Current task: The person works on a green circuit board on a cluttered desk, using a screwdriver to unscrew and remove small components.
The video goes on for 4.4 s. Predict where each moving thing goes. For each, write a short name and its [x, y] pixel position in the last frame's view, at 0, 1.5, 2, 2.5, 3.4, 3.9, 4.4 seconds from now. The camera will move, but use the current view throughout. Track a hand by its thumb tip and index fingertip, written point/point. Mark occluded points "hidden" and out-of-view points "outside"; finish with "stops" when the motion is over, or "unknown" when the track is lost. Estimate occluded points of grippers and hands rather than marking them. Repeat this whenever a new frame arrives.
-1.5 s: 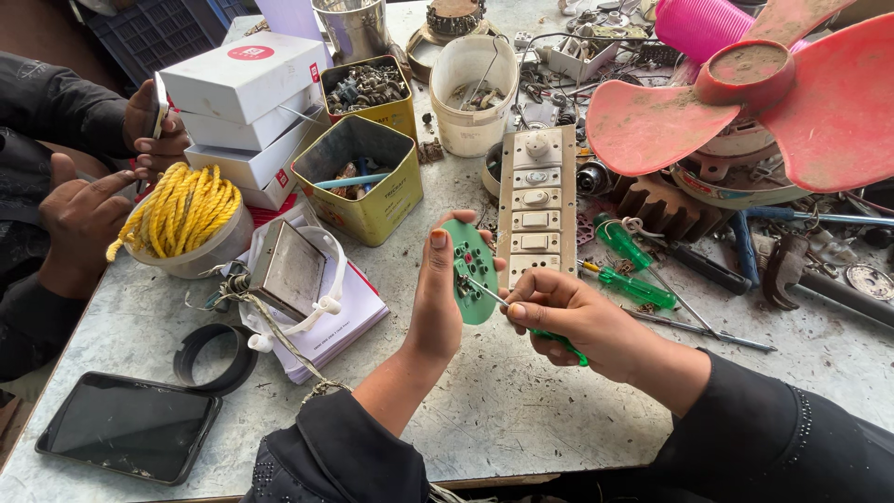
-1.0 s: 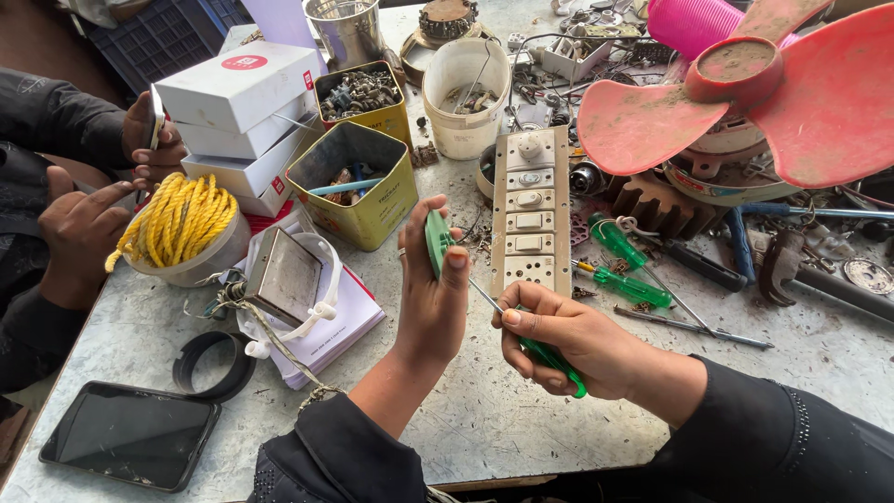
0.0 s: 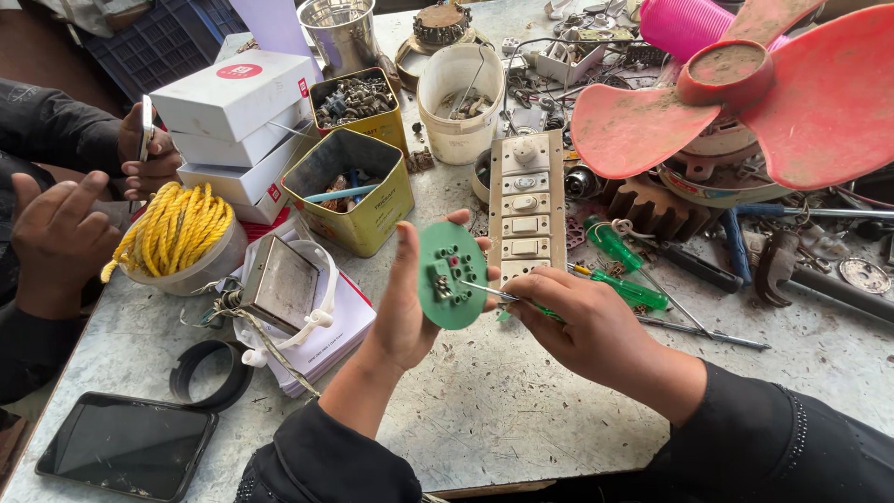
round green circuit board: [453, 275] [467, 283] [471, 287] [463, 277] [459, 268] [480, 315] [474, 281]
green-handled screwdriver: [525, 300] [510, 299] [508, 299] [530, 333] [521, 307] [513, 321] [525, 309]
left hand: [394, 225]/[465, 214] [437, 256]/[473, 227] [445, 253]/[478, 230] [460, 260]/[477, 228] [442, 270]/[444, 200] [450, 242]/[523, 260] [434, 237]/[497, 241]
right hand: [516, 312]/[508, 293] [533, 316]/[504, 286] [529, 313]/[502, 285] [511, 319]/[499, 337] [516, 318]/[501, 295] [535, 341]/[490, 304] [514, 311]/[504, 304]

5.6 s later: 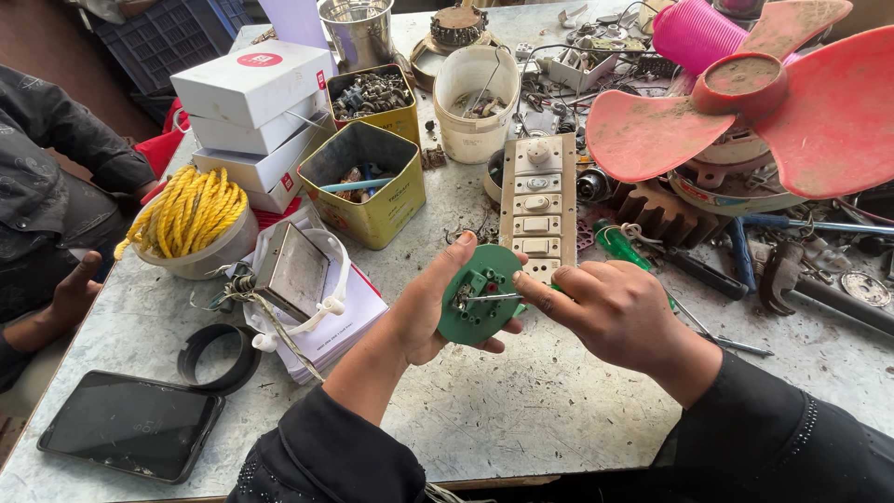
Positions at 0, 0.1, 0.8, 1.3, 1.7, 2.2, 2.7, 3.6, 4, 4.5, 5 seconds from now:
round green circuit board: [481, 295] [480, 290] [473, 243] [477, 281] [468, 263] [479, 270] [484, 256] [441, 242] [451, 251] [487, 292] [482, 295]
green-handled screwdriver: [528, 293] [527, 294] [534, 311] [526, 295] [529, 297] [541, 305] [537, 310] [520, 296] [520, 301] [535, 298] [534, 299]
left hand: [463, 236]/[523, 262] [461, 237]/[521, 257] [495, 257]/[490, 200] [446, 226]/[507, 236] [457, 234]/[484, 215] [461, 241]/[489, 211] [483, 253]/[514, 217] [425, 220]/[437, 182] [431, 226]/[447, 189] [447, 230]/[520, 239] [443, 231]/[520, 251]
right hand: [559, 309]/[515, 279] [542, 310]/[515, 283] [523, 312]/[499, 323] [533, 314]/[514, 279] [521, 314]/[510, 291] [551, 302]/[538, 337] [539, 313]/[528, 342] [516, 315]/[520, 301] [519, 317]/[521, 314] [549, 315]/[526, 286] [555, 310]/[528, 278]

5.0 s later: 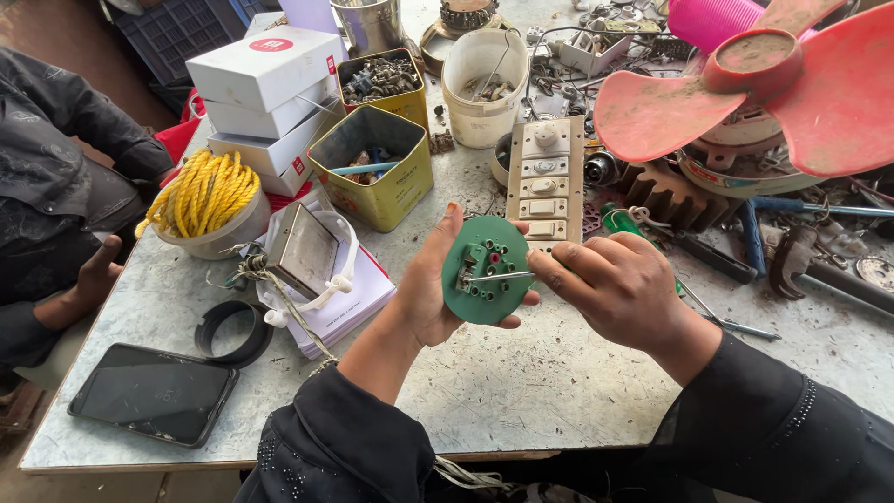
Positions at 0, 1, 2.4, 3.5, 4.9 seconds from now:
round green circuit board: [486, 270] [465, 238] [446, 214] [469, 240] [441, 252]
green-handled screwdriver: [536, 272] [533, 282] [546, 278] [539, 271] [553, 249]
small green terminal block: [518, 287] [518, 287] [518, 287] [518, 287] [527, 261]
left hand: [448, 206]/[524, 227] [433, 200]/[472, 185] [437, 212]/[443, 164] [442, 204]/[487, 193] [516, 268]/[515, 255]
right hand: [558, 285]/[531, 252] [528, 289]/[521, 307] [538, 287]/[541, 278] [534, 284]/[538, 270] [538, 278]/[536, 254]

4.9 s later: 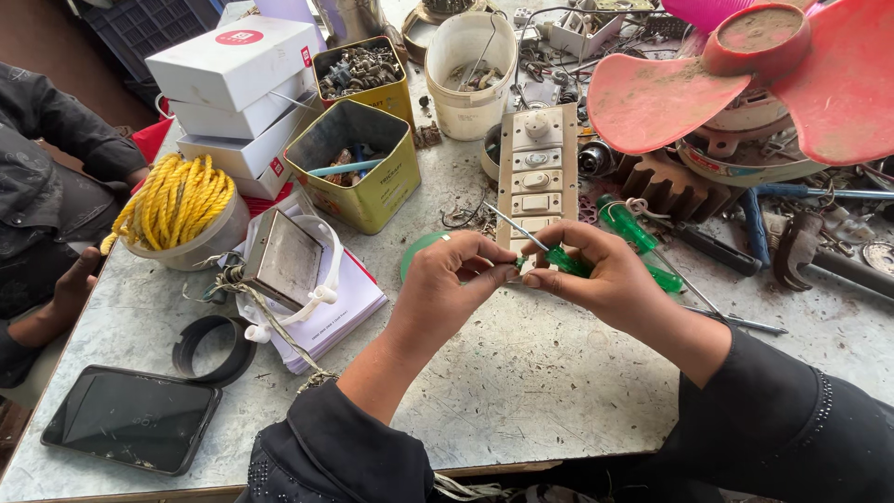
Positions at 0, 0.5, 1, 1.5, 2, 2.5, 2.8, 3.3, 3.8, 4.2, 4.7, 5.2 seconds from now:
green-handled screwdriver: [548, 250] [548, 252] [547, 255] [547, 260] [557, 247] [549, 256] [548, 256] [558, 238] [786, 227] [877, 327] [729, 326] [335, 253]
small green terminal block: [521, 263] [527, 264] [524, 266] [522, 267] [533, 262] [525, 269] [513, 290] stops
tiny metal contact with screw: hidden hidden hidden hidden hidden hidden [524, 271] [537, 253] hidden hidden hidden hidden
left hand: [510, 272]/[508, 258] [513, 276]/[521, 260] [515, 267]/[509, 275] [517, 266]/[513, 270] [524, 273]/[519, 276] [525, 277]/[518, 266] [513, 277]/[510, 268] [519, 272]/[519, 248] [504, 252]/[505, 228] [492, 251]/[492, 226] [492, 263]/[493, 246] [125, 405]/[138, 445]
right hand: [533, 282]/[530, 256] [534, 274]/[530, 262] [534, 277]/[533, 265] [534, 280]/[539, 259] [543, 269]/[543, 247] [540, 273]/[542, 252] [534, 277]/[533, 262] [546, 259]/[550, 242] [759, 245]/[769, 230] [847, 328]/[869, 318] [706, 334]/[719, 322] [325, 275]/[329, 250]

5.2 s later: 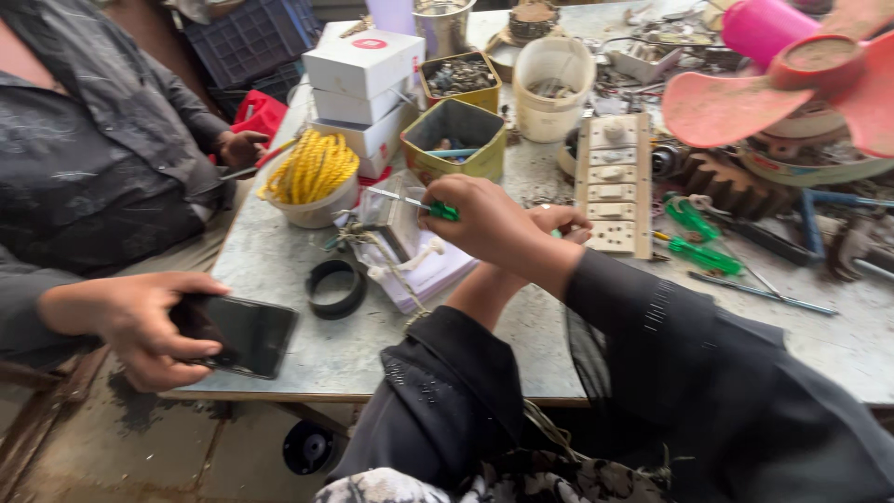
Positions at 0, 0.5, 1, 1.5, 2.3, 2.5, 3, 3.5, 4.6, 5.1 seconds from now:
green-handled screwdriver: [430, 208] [406, 198] [420, 192] [434, 186] [500, 149] [529, 107] [428, 202] [436, 194] [625, 217] [615, 224]
left hand: [232, 331]/[250, 359] [465, 257]/[468, 218] [533, 185]/[518, 187] [377, 115]/[383, 106] [345, 112]/[385, 105] [360, 122]/[395, 105] [290, 134]/[334, 113] [389, 120]/[388, 112] [570, 228]/[583, 203] [580, 229]/[587, 220]
right hand: [421, 225]/[425, 206] [396, 210]/[403, 194] [476, 164]/[475, 154] [409, 212]/[412, 205] [475, 152]/[478, 147] [502, 104]/[501, 95] [402, 214]/[406, 204] [407, 209]/[406, 198] [605, 223]/[594, 232] [604, 231]/[591, 248]

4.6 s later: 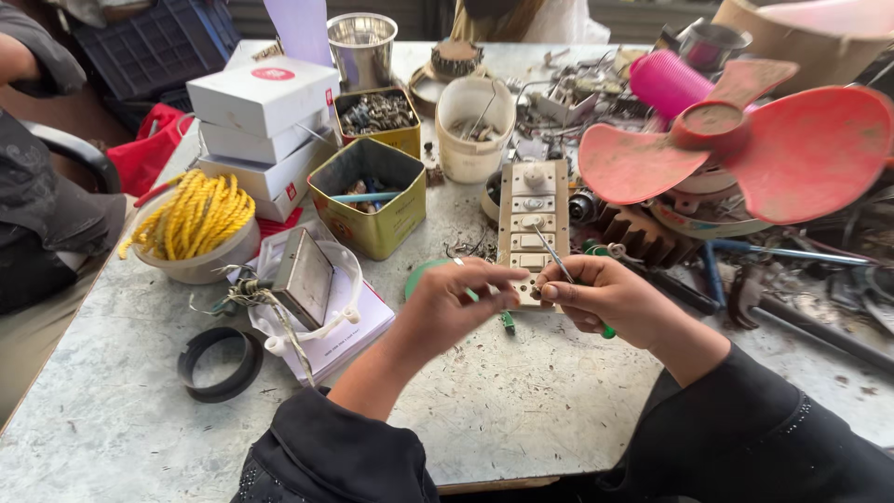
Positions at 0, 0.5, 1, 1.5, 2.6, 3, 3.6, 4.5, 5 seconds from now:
green-handled screwdriver: [570, 281] [560, 285] [569, 290] [569, 288] [584, 317] [580, 302] [602, 295] [617, 282] [621, 266]
tiny metal contact with screw: [536, 293] [535, 291] [539, 293] [534, 296] [517, 277] [527, 300] hidden hidden hidden
left hand: [513, 296]/[526, 272] [524, 294]/[531, 285] [531, 294]/[537, 283] [528, 295]/[529, 287] [511, 286]/[510, 277] [522, 308]/[523, 296] [403, 267]/[397, 256] [377, 112]/[373, 116] [502, 231]/[511, 223]
right hand: [550, 287]/[539, 294] [549, 293]/[537, 309] [547, 295]/[537, 305] [544, 305]/[536, 304] [586, 329]/[574, 315] [564, 322]/[559, 303] [574, 302]/[566, 274] [601, 285]/[597, 262] [596, 268]/[596, 254]

